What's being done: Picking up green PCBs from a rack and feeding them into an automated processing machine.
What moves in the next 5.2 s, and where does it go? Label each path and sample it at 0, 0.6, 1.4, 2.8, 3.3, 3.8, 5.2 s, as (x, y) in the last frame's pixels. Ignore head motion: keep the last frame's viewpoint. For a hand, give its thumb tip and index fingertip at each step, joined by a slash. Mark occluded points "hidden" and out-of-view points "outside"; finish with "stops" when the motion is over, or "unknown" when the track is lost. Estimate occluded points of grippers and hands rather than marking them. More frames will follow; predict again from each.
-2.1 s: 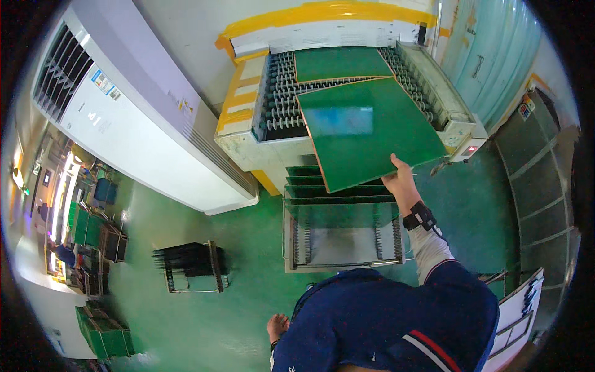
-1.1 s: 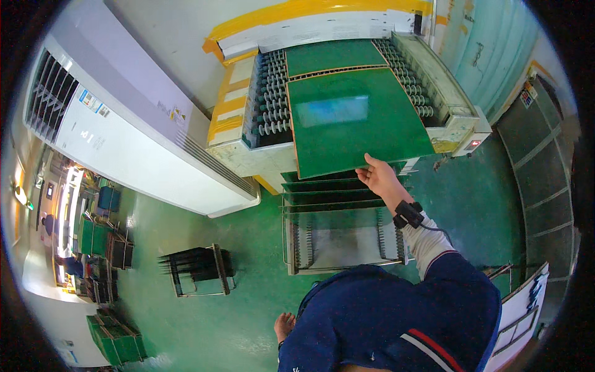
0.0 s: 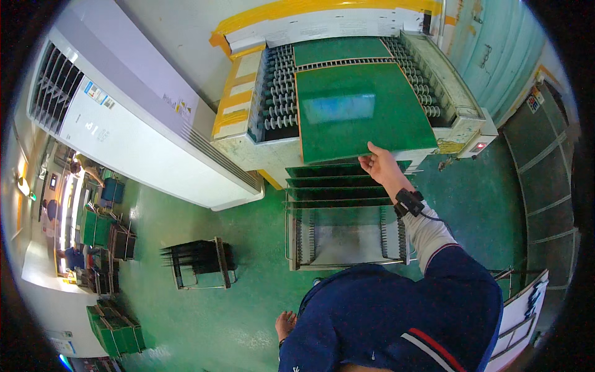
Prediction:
green circuit board: (360, 105) (360, 104) (283, 103) stops
right hand: (370, 143)/(368, 148) (369, 140)/(369, 144) (348, 198)/(349, 195) (356, 211)/(360, 202) stops

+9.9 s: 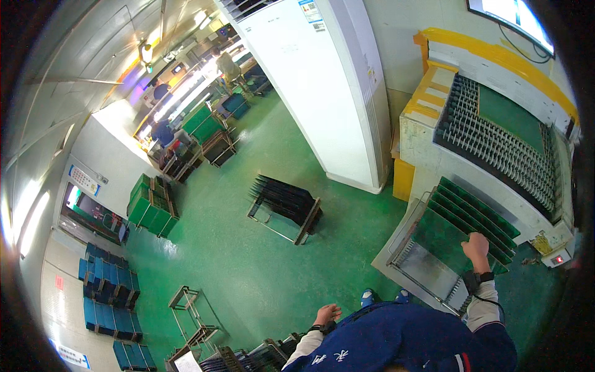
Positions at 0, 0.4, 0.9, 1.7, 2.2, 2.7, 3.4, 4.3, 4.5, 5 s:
green circuit board: (453, 244) (453, 244) (453, 244) (453, 245) (454, 247) (463, 233) (522, 169) (522, 153) (520, 152) (518, 139)
right hand: (464, 245)/(471, 238) (464, 245)/(470, 240) (464, 245)/(470, 239) (463, 246)/(470, 240) (463, 246)/(469, 240) (494, 235)/(501, 223) (532, 212)/(532, 205) (506, 188)/(500, 191) (504, 186)/(498, 189) (490, 200)/(484, 205)

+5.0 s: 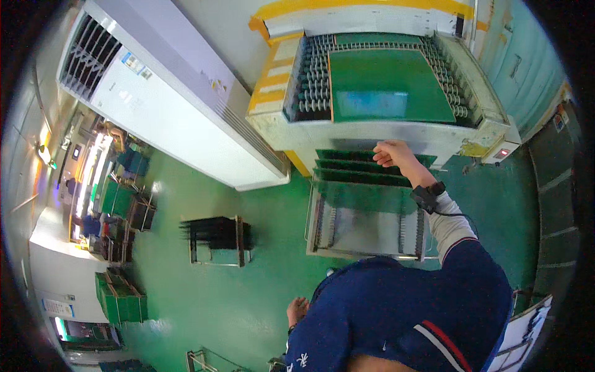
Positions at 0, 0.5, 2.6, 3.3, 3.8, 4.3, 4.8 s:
right hand: (380, 145)/(377, 153) (375, 192)/(376, 184) stops

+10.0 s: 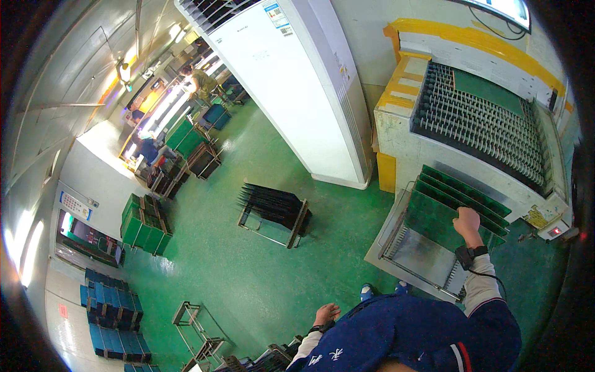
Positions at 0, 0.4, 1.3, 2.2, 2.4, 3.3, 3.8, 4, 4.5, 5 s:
green circuit board: (446, 221) (445, 221) (446, 221) (453, 222) (463, 211) (496, 133) (482, 120) (480, 119) (486, 112) (492, 116)
left hand: (332, 304)/(334, 305) (332, 304)/(333, 304) (332, 306)/(333, 305) (329, 302)/(331, 301) (331, 300)/(331, 297) (337, 300)/(336, 296) (333, 294)/(333, 293) (336, 294)/(335, 292) (332, 295)/(333, 295) (339, 299)/(337, 296)
right hand: (455, 221)/(460, 214) (455, 221)/(459, 213) (455, 222)/(459, 213) (461, 217)/(466, 210) (483, 208)/(488, 196) (509, 161)/(508, 164) (489, 154)/(487, 162) (481, 150)/(484, 143) (482, 141)/(485, 132) (485, 145)/(490, 135)

